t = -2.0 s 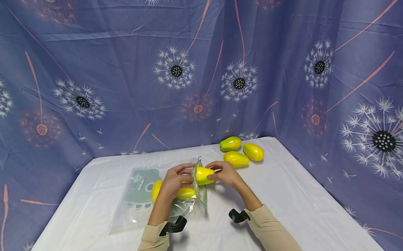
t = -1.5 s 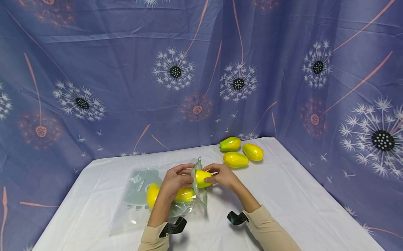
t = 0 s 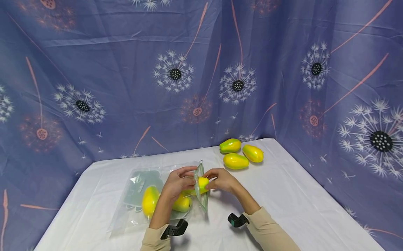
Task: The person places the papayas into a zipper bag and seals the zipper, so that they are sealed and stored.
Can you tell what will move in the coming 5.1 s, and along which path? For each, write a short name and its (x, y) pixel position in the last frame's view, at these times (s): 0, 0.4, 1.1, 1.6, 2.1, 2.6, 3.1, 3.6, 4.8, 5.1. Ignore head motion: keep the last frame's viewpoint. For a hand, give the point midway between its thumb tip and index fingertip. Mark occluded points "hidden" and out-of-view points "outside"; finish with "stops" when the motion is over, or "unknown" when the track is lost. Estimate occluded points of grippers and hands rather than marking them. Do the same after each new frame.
yellow papaya: (150, 201) (148, 202) (144, 204) stops
yellow papaya: (179, 202) (177, 204) (173, 208) stops
yellow papaya: (197, 186) (194, 188) (191, 193) stops
right hand: (204, 185) (201, 185) (199, 190) (198, 191) (201, 185) (217, 172) (235, 161) (243, 156) (241, 161) (242, 161)

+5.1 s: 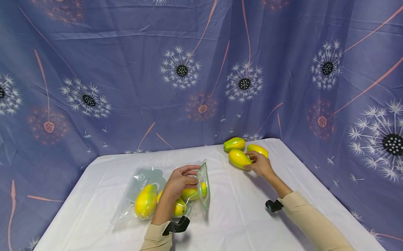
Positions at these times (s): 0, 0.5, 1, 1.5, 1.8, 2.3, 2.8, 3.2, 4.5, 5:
yellow papaya: (240, 159) (239, 159) (239, 159) (234, 161) (228, 166) (219, 174) (214, 176) (211, 178) (204, 178) (202, 177)
right hand: (246, 160) (245, 161) (245, 160) (241, 163) (235, 167) (226, 174) (220, 176) (216, 178) (206, 177) (206, 177)

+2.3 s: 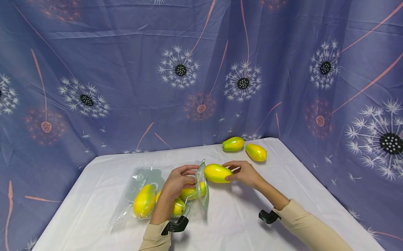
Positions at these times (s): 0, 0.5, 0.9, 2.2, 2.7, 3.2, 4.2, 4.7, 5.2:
yellow papaya: (218, 174) (213, 176) (210, 178) (203, 177) (201, 177) (198, 175) (194, 173) stops
right hand: (225, 174) (219, 176) (215, 177) (204, 176) (205, 177) (204, 179) (219, 169) (243, 156) (258, 147)

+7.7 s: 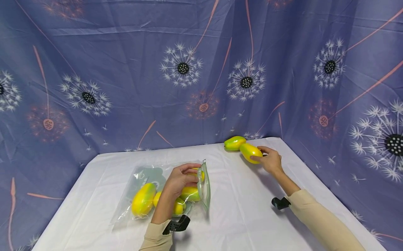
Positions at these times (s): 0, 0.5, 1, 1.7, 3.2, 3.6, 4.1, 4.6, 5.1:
yellow papaya: (195, 172) (195, 172) (195, 172) (195, 172) (180, 168) (177, 168) (175, 169) stops
yellow papaya: (251, 153) (238, 156) (226, 164) (219, 176) (210, 179) (208, 178) (208, 179) (207, 181) (204, 179)
right hand: (256, 152) (243, 155) (231, 162) (224, 174) (212, 177) (210, 177) (210, 177) (215, 181) (211, 179)

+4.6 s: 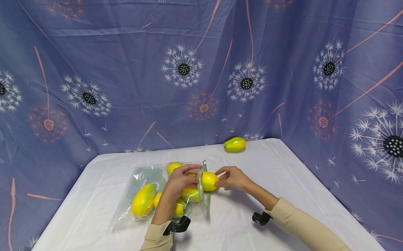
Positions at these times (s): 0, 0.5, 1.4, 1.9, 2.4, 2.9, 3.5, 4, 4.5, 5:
yellow papaya: (176, 169) (173, 170) (169, 170) (166, 171) stops
yellow papaya: (207, 181) (204, 179) (202, 177) (200, 176) (198, 174) (197, 174) (196, 173) stops
right hand: (215, 182) (211, 179) (209, 179) (207, 180) (205, 182) (206, 182) (205, 181) (217, 170) (231, 150) (235, 147)

